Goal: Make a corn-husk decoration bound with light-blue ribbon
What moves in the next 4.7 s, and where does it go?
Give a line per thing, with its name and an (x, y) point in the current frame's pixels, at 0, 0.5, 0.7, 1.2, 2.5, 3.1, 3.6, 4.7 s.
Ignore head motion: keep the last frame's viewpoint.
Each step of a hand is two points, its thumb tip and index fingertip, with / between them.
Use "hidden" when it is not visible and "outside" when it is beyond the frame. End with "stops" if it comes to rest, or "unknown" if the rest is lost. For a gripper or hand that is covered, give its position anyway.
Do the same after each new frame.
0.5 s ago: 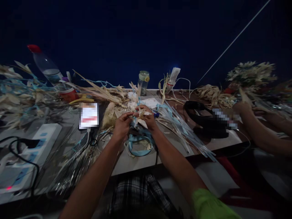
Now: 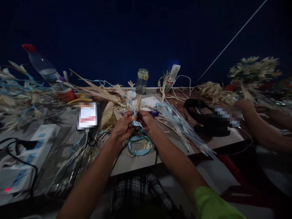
right hand: (136, 110)/(137, 113) (138, 109)/(139, 111) (139, 109)/(140, 110) (139, 112)/(137, 112) (138, 117)/(132, 107) (134, 115)/(136, 114) (138, 109)/(138, 110) (138, 108)/(138, 112)

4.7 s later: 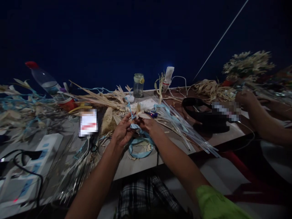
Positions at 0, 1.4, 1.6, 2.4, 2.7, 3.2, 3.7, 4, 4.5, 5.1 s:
corn-husk branch wrapped in blue ribbon: (132, 116) (125, 111) (124, 111) (123, 111) (125, 111) (126, 112) stops
blue hot glue gun: (154, 115) (153, 119) (151, 118) (152, 108) (151, 111) stops
left hand: (134, 121)/(132, 113) (129, 120)/(126, 113) (128, 120)/(126, 113) (124, 119)/(123, 114) (124, 119)/(124, 113) stops
right hand: (136, 112)/(136, 115) (148, 120)/(153, 124) (149, 118)/(151, 121) (148, 114)/(146, 113) (147, 116)/(145, 119) (146, 117)/(145, 121) (146, 116)/(145, 121) (146, 117)/(145, 122) stops

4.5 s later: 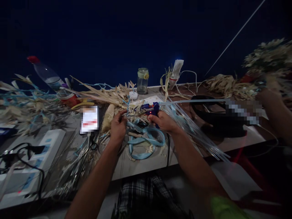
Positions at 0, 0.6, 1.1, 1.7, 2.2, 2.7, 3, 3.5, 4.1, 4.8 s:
corn-husk branch wrapped in blue ribbon: (128, 109) (128, 109) (128, 109) (127, 109) (128, 108) (130, 108) (135, 110) (137, 110) (138, 110) (135, 111)
blue hot glue gun: (152, 110) (152, 111) (151, 111) (160, 106) (157, 113) (155, 114) stops
left hand: (127, 118)/(127, 111) (127, 118)/(127, 111) (127, 118)/(127, 111) (127, 118)/(126, 110) (128, 117)/(124, 111) (130, 117)/(125, 114) (134, 120)/(129, 116) (136, 120)/(130, 117) (135, 120)/(130, 117) (132, 119)/(132, 113)
right hand: (148, 116)/(151, 122) (147, 117)/(149, 122) (147, 118)/(148, 121) (156, 108)/(154, 113) (156, 109)/(157, 118) (143, 114)/(139, 111) (140, 118)/(134, 108) (140, 116)/(138, 112) (140, 115)/(138, 112) (152, 102)/(145, 105)

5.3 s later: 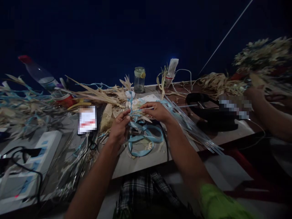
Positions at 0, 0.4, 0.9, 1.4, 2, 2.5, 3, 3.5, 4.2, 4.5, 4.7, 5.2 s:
corn-husk branch wrapped in blue ribbon: (131, 109) (135, 110) (135, 111) (125, 108) (119, 107) (119, 106) (122, 107) (126, 107) (129, 107) (127, 107) stops
left hand: (132, 117)/(130, 111) (136, 119)/(133, 114) (137, 121)/(134, 116) (127, 115)/(121, 111) (123, 114)/(120, 113) (122, 113)/(115, 113) (124, 114)/(117, 113) (128, 115)/(122, 113) (131, 116)/(132, 113) (131, 116)/(129, 115) stops
right hand: (142, 111)/(140, 110) (144, 116)/(141, 114) (141, 114)/(142, 115) (157, 94)/(152, 97) (144, 133)/(132, 132) (138, 128)/(132, 129) (129, 117)/(126, 113) (129, 119)/(131, 121) (131, 120)/(131, 119) (131, 119)/(131, 119) stops

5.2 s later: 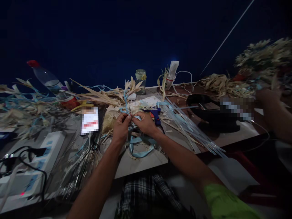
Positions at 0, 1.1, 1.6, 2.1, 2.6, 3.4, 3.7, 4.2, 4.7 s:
corn-husk branch wrapped in blue ribbon: (126, 107) (117, 106) (112, 105) (111, 105) (112, 105) (122, 109) (123, 109) stops
small corn-husk flower sprig: hidden hidden hidden hidden (131, 83) (133, 106) (133, 107) stops
left hand: (131, 116)/(131, 117) (122, 114)/(122, 116) (118, 113)/(119, 114) (118, 113)/(118, 114) (118, 113)/(118, 115) (127, 116)/(126, 117) (127, 115)/(126, 117) stops
right hand: (134, 119)/(133, 121) (141, 103)/(139, 103) (133, 90)/(134, 91) unknown

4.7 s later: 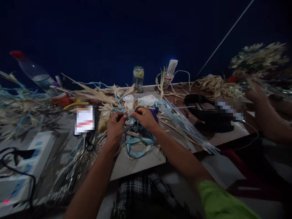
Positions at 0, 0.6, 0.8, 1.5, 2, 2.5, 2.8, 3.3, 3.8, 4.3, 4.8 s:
corn-husk branch wrapped in blue ribbon: (122, 108) (118, 108) (117, 107) stops
blue hot glue gun: (154, 113) (154, 113) (154, 113) (155, 114) (168, 109) (148, 115) (148, 115) (147, 115) (148, 115) (150, 114) (155, 112)
left hand: (127, 116)/(126, 117) (123, 116)/(123, 117) (123, 115)/(122, 117) (122, 115)/(122, 116) stops
right hand: (131, 113)/(137, 117) (138, 108)/(138, 109) (150, 109)/(149, 111) (153, 115)/(155, 117) (173, 104)/(163, 106) (145, 122)/(143, 125) (144, 121)/(143, 127) (144, 121)/(145, 128) (145, 120)/(147, 128) (147, 119)/(147, 127) (152, 113)/(148, 119)

